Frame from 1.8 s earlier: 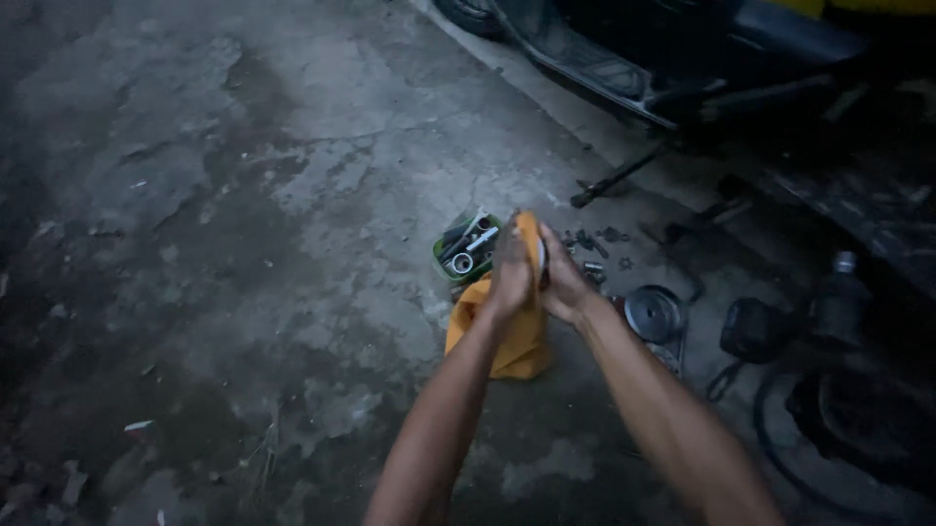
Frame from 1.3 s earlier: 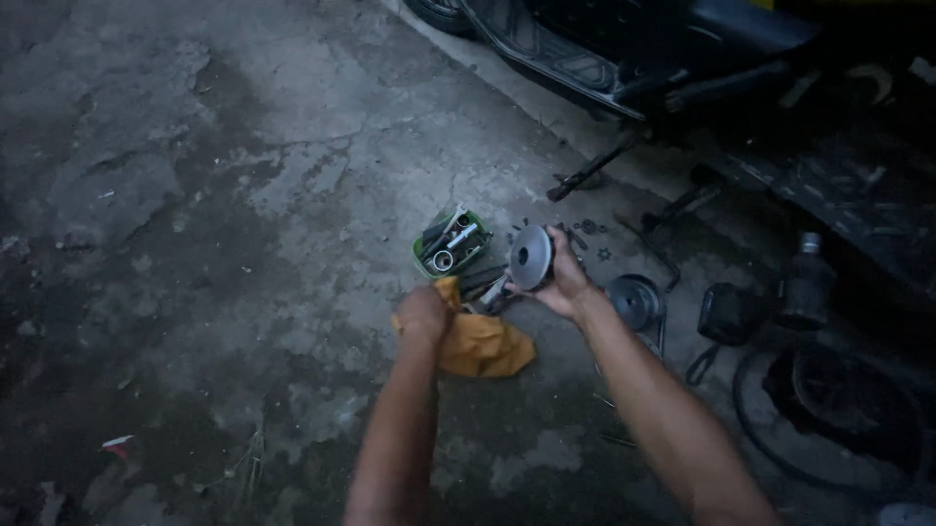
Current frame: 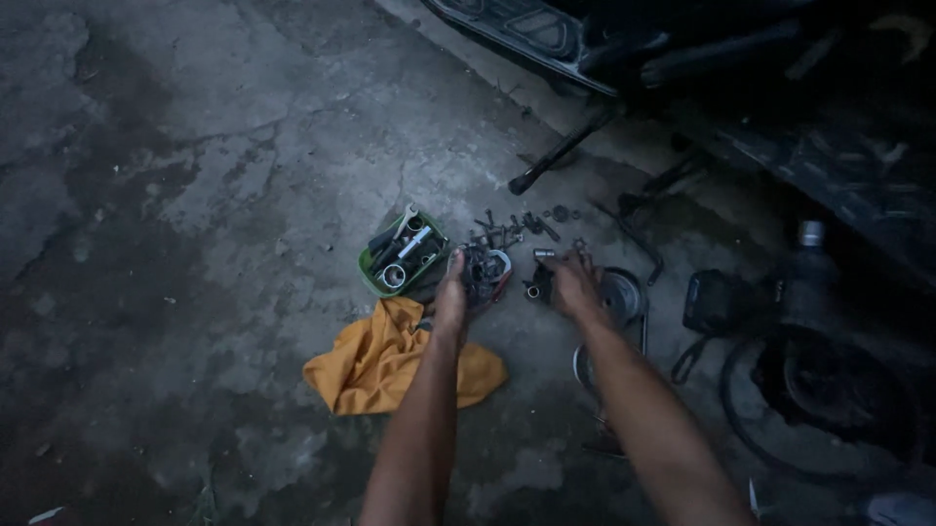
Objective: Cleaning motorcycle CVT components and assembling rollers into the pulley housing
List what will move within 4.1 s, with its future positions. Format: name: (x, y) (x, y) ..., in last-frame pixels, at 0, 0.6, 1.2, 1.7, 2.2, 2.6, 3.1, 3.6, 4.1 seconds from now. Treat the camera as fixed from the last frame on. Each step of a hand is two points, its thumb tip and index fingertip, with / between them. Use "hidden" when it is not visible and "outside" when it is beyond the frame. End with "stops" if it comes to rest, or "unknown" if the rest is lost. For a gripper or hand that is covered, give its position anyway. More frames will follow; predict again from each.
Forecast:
round metal pulley housing: (475, 272) (483, 270) (486, 264) (479, 265) (474, 259) (471, 257) (462, 251) (461, 238) (460, 236)
metal ramp plate with white guides: hidden (581, 251) (604, 242) (599, 238) stops
small roller weight: hidden hidden hidden hidden hidden (554, 263) (527, 239) (516, 223) (517, 224)
left hand: (456, 250)/(452, 254) (470, 244)/(471, 253) (471, 236)/(473, 243) (459, 235)/(457, 240) (450, 228)/(452, 245) (443, 222)/(455, 247) (424, 228)/(450, 229) (426, 225)/(444, 212) (420, 230)/(441, 213)
right hand: (551, 279)/(543, 262) (591, 247)/(590, 242) (619, 251)/(619, 246) (601, 248)/(605, 242) (556, 271)/(551, 260) (556, 267)/(552, 261) (528, 245)/(532, 230) (521, 220)/(518, 213) (517, 226)/(518, 223)

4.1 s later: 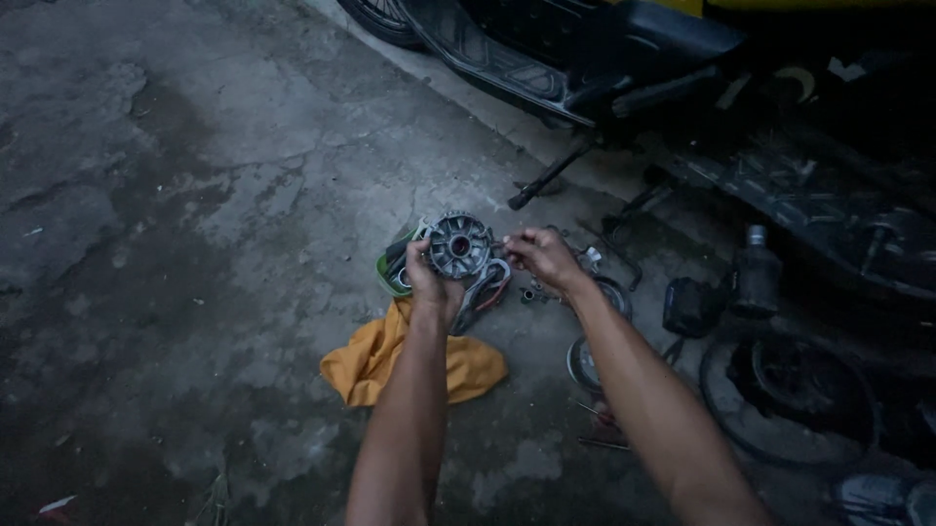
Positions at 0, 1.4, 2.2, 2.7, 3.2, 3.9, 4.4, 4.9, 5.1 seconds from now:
small roller weight: (507, 241) (508, 233) (496, 231) (491, 233) (477, 241) hidden hidden hidden hidden
left hand: (426, 240)/(444, 228) (438, 228)/(463, 228) (431, 234)/(446, 228) (432, 231)/(442, 227) (439, 231)/(436, 227) (460, 242)/(434, 232) (461, 269)/(436, 255) (452, 254)/(449, 250) (442, 249)/(443, 244)
right hand: (508, 243)/(509, 241) (508, 237)/(510, 226) (495, 237)/(499, 224) (492, 238)/(495, 226) (480, 250)/(481, 236) (501, 230)/(500, 226) (557, 289)/(550, 288) (538, 286)/(540, 282) (537, 289)/(541, 285)

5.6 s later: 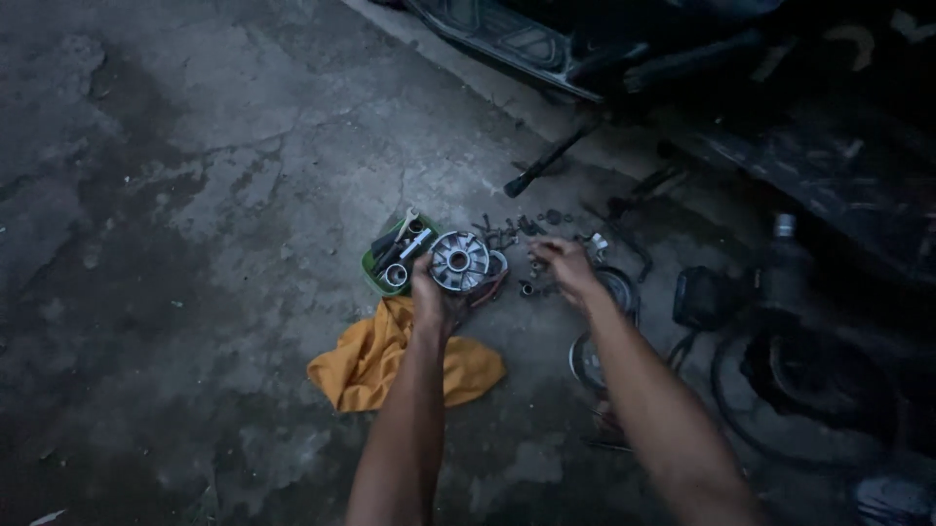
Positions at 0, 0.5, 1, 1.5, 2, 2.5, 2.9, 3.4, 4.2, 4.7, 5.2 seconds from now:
round metal pulley housing: (458, 262) (463, 254) (466, 248) (469, 245) (462, 247) (461, 249) (464, 249) (460, 249) (464, 255) (460, 248) (469, 268)
small roller weight: (534, 248) (505, 252) (518, 245) (520, 245) (518, 245) (512, 243) (511, 240) (511, 242) (484, 276) hidden hidden
left hand: (431, 248)/(443, 245) (429, 238)/(445, 240) (431, 228)/(449, 230) (431, 225)/(445, 222) (428, 227)/(442, 223) (425, 227)/(436, 224) (434, 230)/(445, 226) (425, 229)/(440, 230) (436, 233)/(449, 236) (476, 255)/(427, 236) (484, 279)/(441, 252)
right hand: (535, 249)/(533, 243) (513, 254)/(500, 242) (529, 248)/(516, 233) (526, 248)/(518, 235) (520, 241)/(521, 234) (523, 242)/(515, 233) (523, 238)/(514, 227) (522, 247)/(510, 230) (488, 280)/(481, 270) (573, 243)/(570, 237) (588, 290)/(584, 284)

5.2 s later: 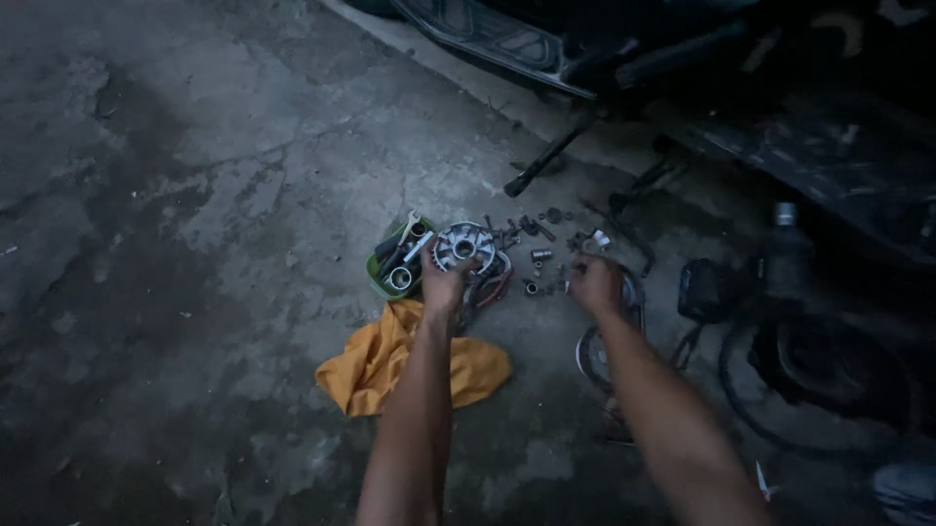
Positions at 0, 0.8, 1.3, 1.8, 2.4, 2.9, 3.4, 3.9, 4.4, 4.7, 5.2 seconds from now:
round metal pulley housing: (464, 250) (479, 259) (467, 249) (459, 233) (453, 237) (451, 242) (448, 238) (460, 243) (470, 257) stops
small roller weight: hidden (561, 279) (525, 232) (484, 228) (480, 236) (467, 253) hidden hidden hidden hidden hidden
left hand: (477, 259)/(437, 236) (477, 253)/(459, 235) (459, 247)/(438, 242) (454, 225)/(428, 214) (451, 231)/(424, 215) (450, 237)/(421, 219) (461, 247)/(422, 228) (471, 258)/(430, 232) (473, 251)/(451, 240) (467, 252)/(450, 242) (462, 245)/(448, 240)
right hand: (578, 270)/(576, 265) (563, 268)/(564, 267) (526, 231)/(522, 234) (495, 237)/(488, 221) (482, 240)/(484, 232) (474, 260)/(465, 248) (517, 230)/(517, 225) (568, 266)/(566, 261) (550, 281)/(546, 276) (543, 283)/(546, 282) (556, 274)/(556, 272)

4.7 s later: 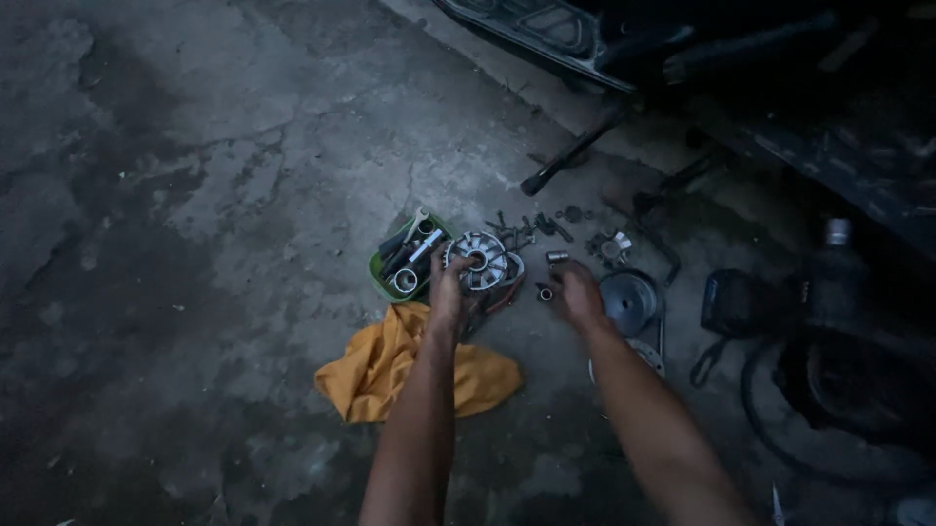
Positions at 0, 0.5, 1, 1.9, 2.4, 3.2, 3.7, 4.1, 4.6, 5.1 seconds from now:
round metal pulley housing: (477, 260) (476, 261) (474, 262) (470, 254) (465, 234) (465, 244) (458, 253) (448, 252) stops
small roller weight: (556, 278) (562, 269) (561, 270) (527, 235) (509, 246) (503, 255) (486, 259) (474, 269) stops
left hand: (471, 257)/(453, 243) (466, 250)/(450, 240) (452, 244)/(448, 235) (463, 241)/(454, 231) (446, 222)/(444, 212) (454, 227)/(447, 225) (454, 242)/(448, 231) (448, 240)/(431, 223) (447, 256)/(419, 221) (426, 243)/(422, 210)
right hand: (549, 285)/(552, 284) (562, 274)/(562, 272) (561, 274)/(565, 271) (526, 235)/(525, 234) (508, 250)/(514, 245) (499, 262)/(501, 245) (494, 277)/(491, 259) (481, 285)/(480, 270) (478, 276)/(477, 260) (479, 279)/(479, 262)

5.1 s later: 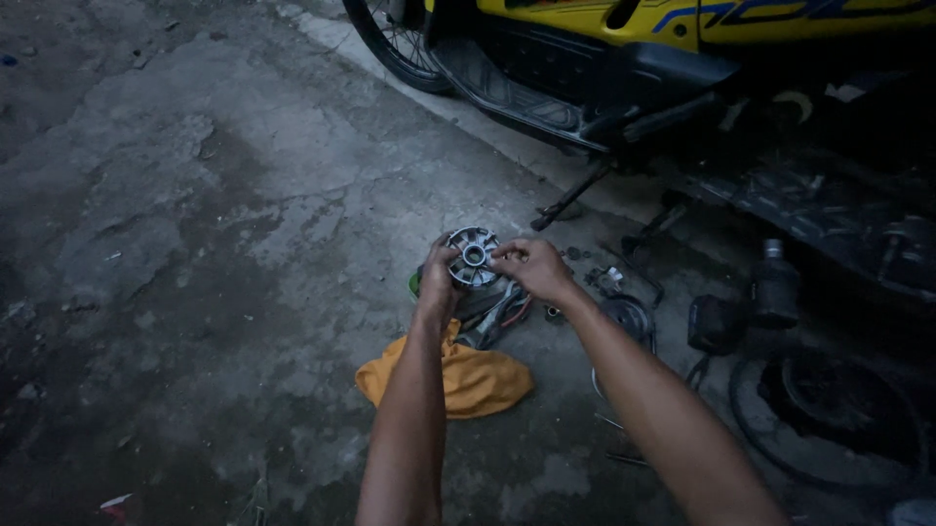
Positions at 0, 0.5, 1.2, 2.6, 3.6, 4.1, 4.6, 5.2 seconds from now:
round metal pulley housing: (472, 256) (469, 264) (475, 270) (462, 275) (453, 269) (454, 271) (483, 264) (518, 289)
small roller weight: hidden (517, 247) (512, 248) (476, 264) (471, 264) (468, 271) hidden hidden
left hand: (456, 249)/(454, 230) (438, 253)/(449, 253) (455, 249)/(462, 242) (444, 255)/(452, 249) (439, 252)/(446, 242) (437, 253)/(443, 243) (489, 248)/(477, 236) (525, 294)/(503, 286)
right hand: (495, 268)/(496, 257) (528, 240)/(522, 234) (520, 248)/(510, 235) (485, 275)/(475, 266) (479, 272)/(474, 263) (476, 281)/(471, 273) (511, 266)/(516, 248) (533, 304)/(540, 287)

